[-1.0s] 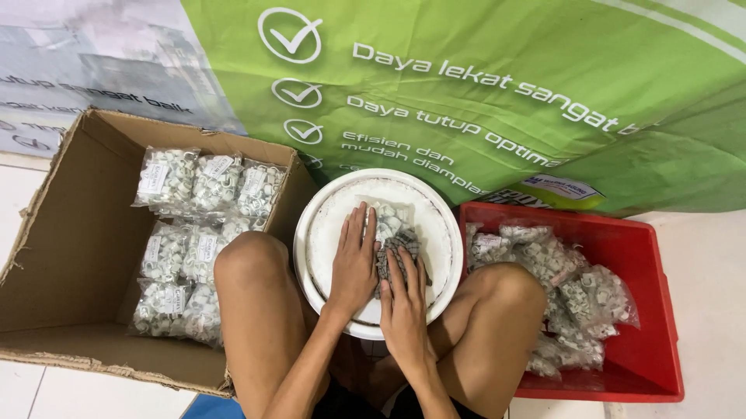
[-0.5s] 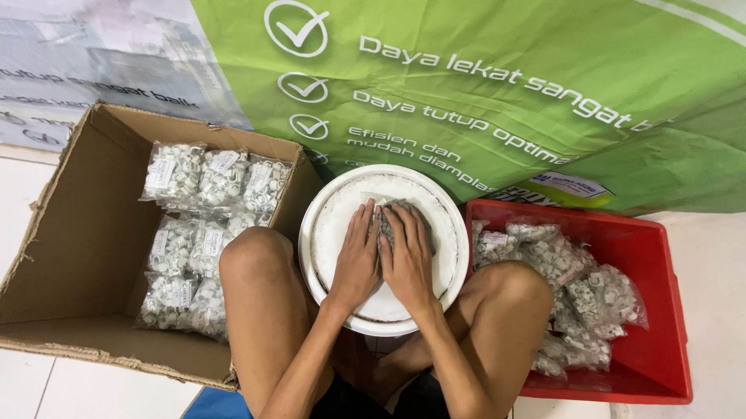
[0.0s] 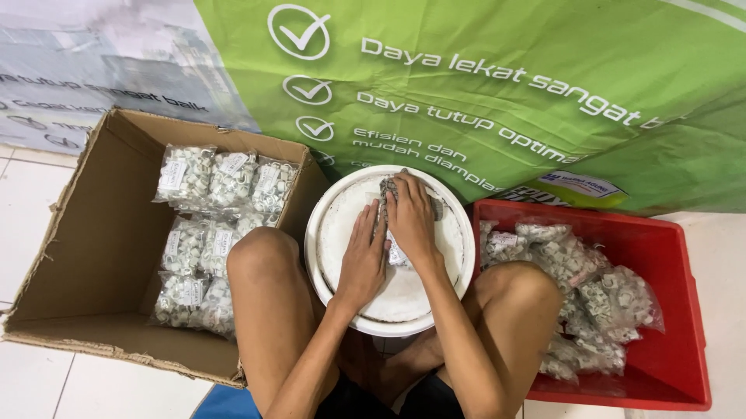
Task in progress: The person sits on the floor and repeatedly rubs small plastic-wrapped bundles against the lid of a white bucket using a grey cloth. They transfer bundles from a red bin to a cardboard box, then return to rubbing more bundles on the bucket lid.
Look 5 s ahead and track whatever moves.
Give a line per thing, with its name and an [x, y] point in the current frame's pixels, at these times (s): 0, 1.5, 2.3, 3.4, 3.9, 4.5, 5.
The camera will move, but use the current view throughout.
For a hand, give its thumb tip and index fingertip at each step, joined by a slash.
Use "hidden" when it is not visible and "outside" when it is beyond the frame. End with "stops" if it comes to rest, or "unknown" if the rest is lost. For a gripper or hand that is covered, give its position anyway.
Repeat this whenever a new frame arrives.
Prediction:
grey cloth: [406, 198] [408, 226] [403, 221] [406, 259] [412, 227] [403, 209] [408, 240]
left hand: [392, 240]/[387, 210] [382, 244]/[386, 209] [384, 243]/[383, 207] [375, 249]/[383, 210] [384, 244]/[386, 213] [391, 242]/[383, 211] [379, 248]/[383, 207]
right hand: [389, 193]/[392, 183] [392, 229]/[390, 206] [397, 233]/[395, 205] [385, 270]/[389, 240] [387, 227]/[387, 207] [390, 206]/[395, 194] [395, 250]/[397, 226]

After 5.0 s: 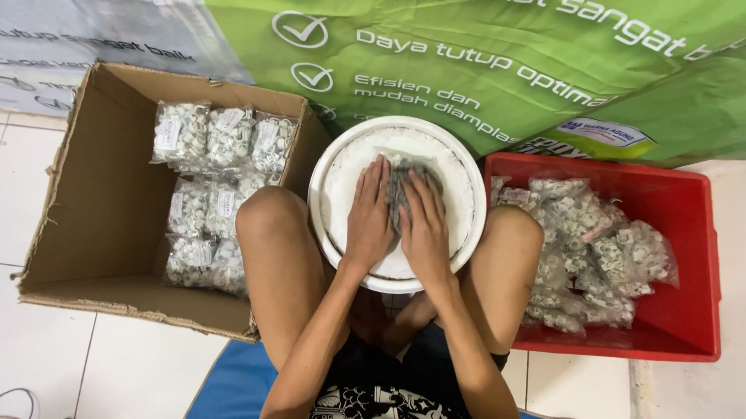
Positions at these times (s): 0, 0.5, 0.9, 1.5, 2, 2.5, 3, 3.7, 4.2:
grey cloth: [415, 194] [413, 225] [414, 186] [409, 166] [412, 202] [418, 216] [416, 174] [413, 171] [413, 217]
right hand: [401, 205]/[403, 181] [401, 243]/[402, 213] [396, 195]/[395, 169] [402, 171]/[403, 148] [405, 218]/[405, 192] [409, 229]/[404, 202] [404, 175]/[400, 152] [409, 177]/[407, 153] [402, 237]/[399, 208]

